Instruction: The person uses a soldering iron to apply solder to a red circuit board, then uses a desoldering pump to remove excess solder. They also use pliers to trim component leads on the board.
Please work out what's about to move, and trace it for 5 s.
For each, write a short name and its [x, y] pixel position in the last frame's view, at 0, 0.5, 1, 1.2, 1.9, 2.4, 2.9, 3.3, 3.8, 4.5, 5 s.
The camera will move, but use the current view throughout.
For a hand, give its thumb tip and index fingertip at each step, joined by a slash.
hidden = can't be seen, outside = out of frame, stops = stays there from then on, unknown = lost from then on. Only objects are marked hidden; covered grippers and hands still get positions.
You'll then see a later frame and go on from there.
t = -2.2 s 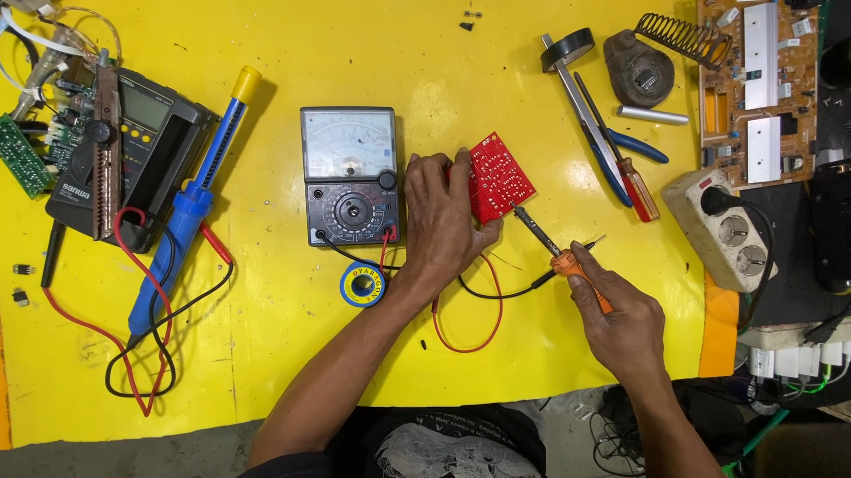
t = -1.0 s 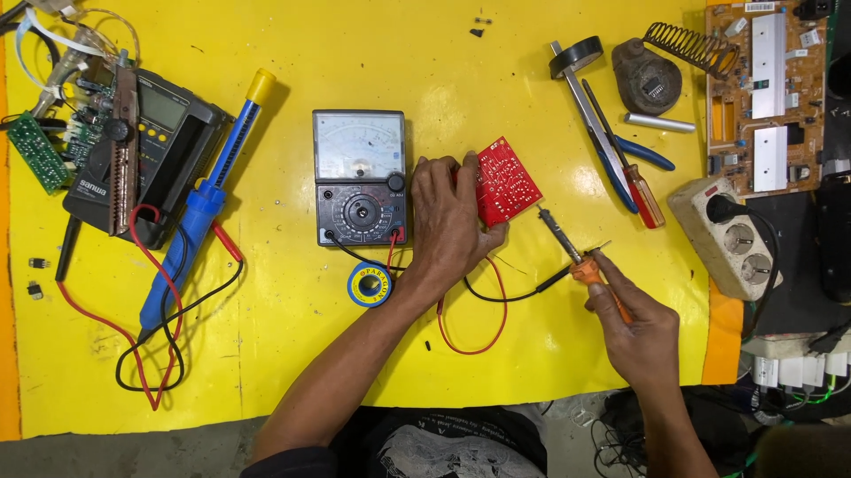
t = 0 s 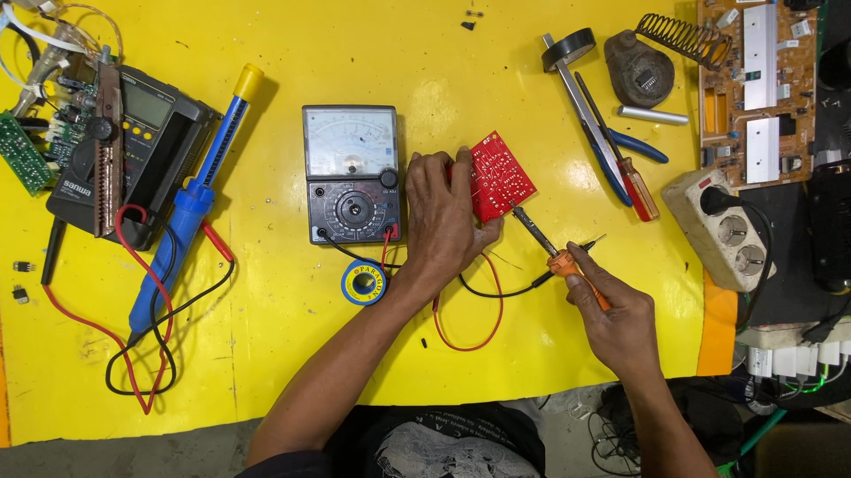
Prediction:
orange soldering iron: [564, 263] [562, 262] [562, 262] [562, 262] [625, 263] [724, 264] [752, 294] [708, 240] [607, 255] [623, 247] [595, 258]
blue and yellow desoldering pump: [193, 200] [193, 200] [193, 200] [193, 200] [193, 200] [183, 203] [156, 159] [151, 229] [469, 337] [377, 223] [441, 146]
left hand: [493, 220]/[466, 153] [491, 220]/[467, 154] [491, 220]/[467, 153] [491, 218]/[467, 152] [497, 243]/[465, 177] [225, 231]/[189, 232] [178, 193]/[137, 182] [223, 182]/[162, 168] [436, 327]/[442, 322] [400, 277]/[429, 156] [445, 161]/[438, 91]
right hand: [570, 280]/[568, 248] [568, 277]/[566, 245] [568, 278]/[567, 246] [566, 280]/[566, 246] [636, 299]/[647, 268] [705, 352]/[715, 288] [725, 353]/[742, 336] [711, 304]/[725, 259] [656, 333]/[628, 269] [634, 283]/[649, 251] [606, 286]/[614, 263]

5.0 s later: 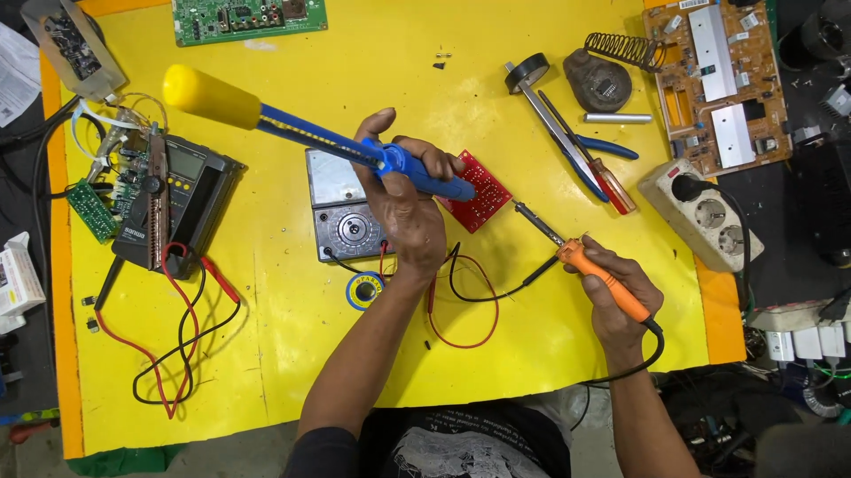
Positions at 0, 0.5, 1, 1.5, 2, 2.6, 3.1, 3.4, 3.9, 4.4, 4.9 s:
orange soldering iron: [573, 252] [560, 256] [552, 255] [550, 257] [550, 258] [554, 258] [549, 258] [549, 258] [549, 258] [639, 257] [646, 284]
blue and yellow desoldering pump: [395, 165] [438, 189] [429, 188] [411, 181] [400, 177] [391, 177] [393, 177] [391, 177] [404, 177] [389, 194] [530, 345]
left hand: [392, 175]/[390, 124] [447, 216]/[438, 149] [437, 218]/[430, 149] [406, 207]/[410, 143] [387, 199]/[406, 143] [377, 198]/[395, 144] [383, 198]/[398, 144] [377, 199]/[397, 143] [391, 197]/[409, 151] [436, 204]/[397, 159] [494, 347]/[514, 329]
right hand: [586, 277]/[592, 255] [575, 278]/[577, 260] [566, 276]/[569, 258] [564, 277]/[568, 259] [563, 279]/[568, 261] [566, 280]/[570, 262] [564, 280]/[567, 261] [564, 279]/[568, 262] [564, 280]/[568, 263] [658, 300]/[666, 267] [688, 336]/[672, 284]

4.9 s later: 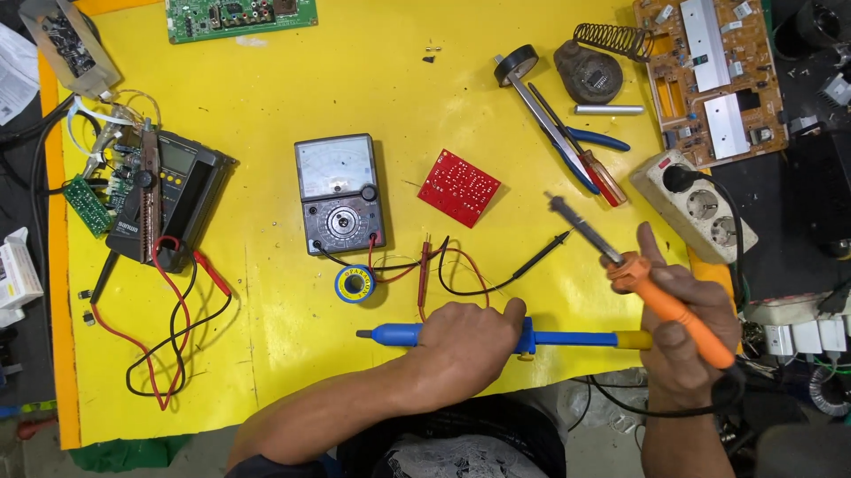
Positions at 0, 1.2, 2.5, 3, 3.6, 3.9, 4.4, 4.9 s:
orange soldering iron: [629, 272] [540, 257] [540, 254] [539, 254] [538, 253] [624, 263] [582, 278] [788, 275]
blue and yellow desoldering pump: [519, 337] [401, 178] [393, 177] [393, 179] [402, 179] [360, 191] [522, 321] [486, 290]
left hand: [483, 340]/[504, 321] [402, 196]/[410, 146] [392, 193]/[400, 146] [392, 196]/[402, 146] [404, 194]/[413, 155] [417, 213]/[383, 160] [494, 329]/[512, 313] [473, 306]/[473, 279]
right hand: [669, 324]/[655, 273] [553, 279]/[555, 259] [550, 276]/[556, 255] [549, 276]/[555, 255] [549, 277]/[554, 257] [635, 309]/[649, 277] [620, 340]/[611, 286] [799, 349]/[810, 289]

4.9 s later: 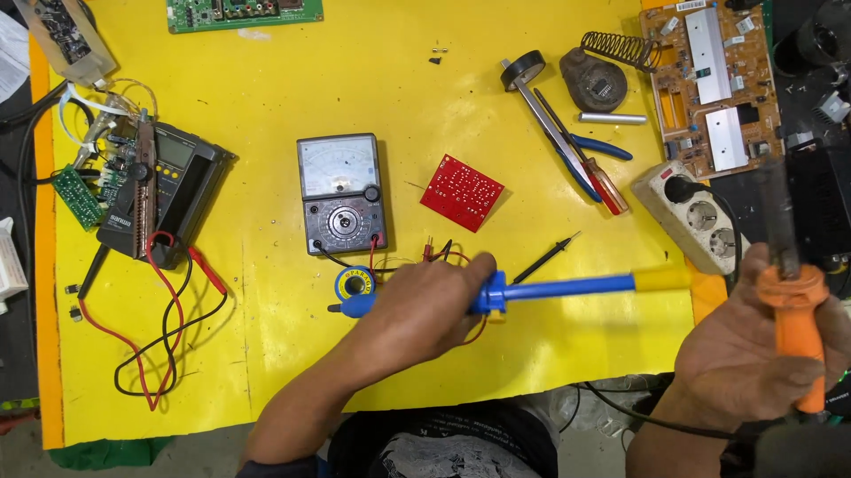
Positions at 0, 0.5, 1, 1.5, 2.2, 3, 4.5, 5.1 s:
orange soldering iron: [793, 289] [557, 258] [545, 254] [545, 252] [546, 251] [547, 251] [772, 188] [736, 102]
blue and yellow desoldering pump: [489, 293] [398, 181] [409, 192] [404, 190] [400, 187] [391, 180] [271, 160] [289, 158]
left hand: [475, 310]/[476, 282] [401, 193]/[401, 149] [421, 207]/[412, 160] [418, 205]/[407, 157] [413, 200]/[404, 155] [395, 195]/[395, 145] [289, 187]/[252, 133] [329, 193]/[307, 152]
right hand: [801, 363]/[814, 304] [571, 280]/[576, 259] [559, 275]/[563, 256] [559, 274]/[563, 255] [560, 271]/[562, 252] [559, 273]/[563, 252] [776, 213]/[796, 188] [748, 113]/[753, 92]

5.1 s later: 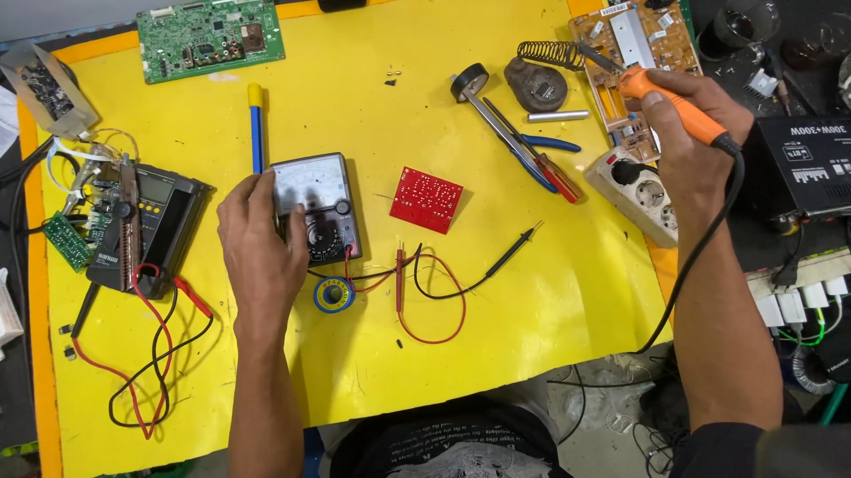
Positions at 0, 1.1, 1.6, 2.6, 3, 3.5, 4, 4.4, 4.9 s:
red circuit board: [425, 200] [425, 200] [431, 199] [413, 192] [420, 192] [412, 171] [407, 171] [407, 172] [409, 178]
orange soldering iron: [636, 84] [591, 76] stops
blue-handled pliers: [528, 147] [528, 147] [528, 147] [513, 156] [502, 171] [502, 163] [505, 172] [508, 180] [508, 180]
black tape roll: [469, 82] [469, 82] [469, 82] [457, 88] [448, 94] [443, 97] [419, 103] stops
metal tweezers: [488, 114] [488, 114] [488, 114] [480, 122] [466, 131] [458, 123] [406, 101] stops
red-handled screwdriver: [543, 158] [543, 158] [543, 158] [543, 158] [488, 156] [502, 198] stops
left hand: [295, 208]/[270, 173] [406, 232]/[404, 189] [435, 228]/[458, 178] [441, 218]/[444, 173] [394, 180]/[425, 146] [372, 154]/[421, 140] [374, 159]/[417, 150] [379, 154]/[412, 150] [385, 162]/[415, 160]
right hand: [651, 92]/[654, 74] [624, 112]/[626, 65] [620, 164]/[616, 157] [528, 166]/[530, 163] [494, 177]/[506, 154] [495, 142]/[502, 137] [429, 158]/[422, 139] [413, 149]/[407, 143] [417, 144]/[415, 141]

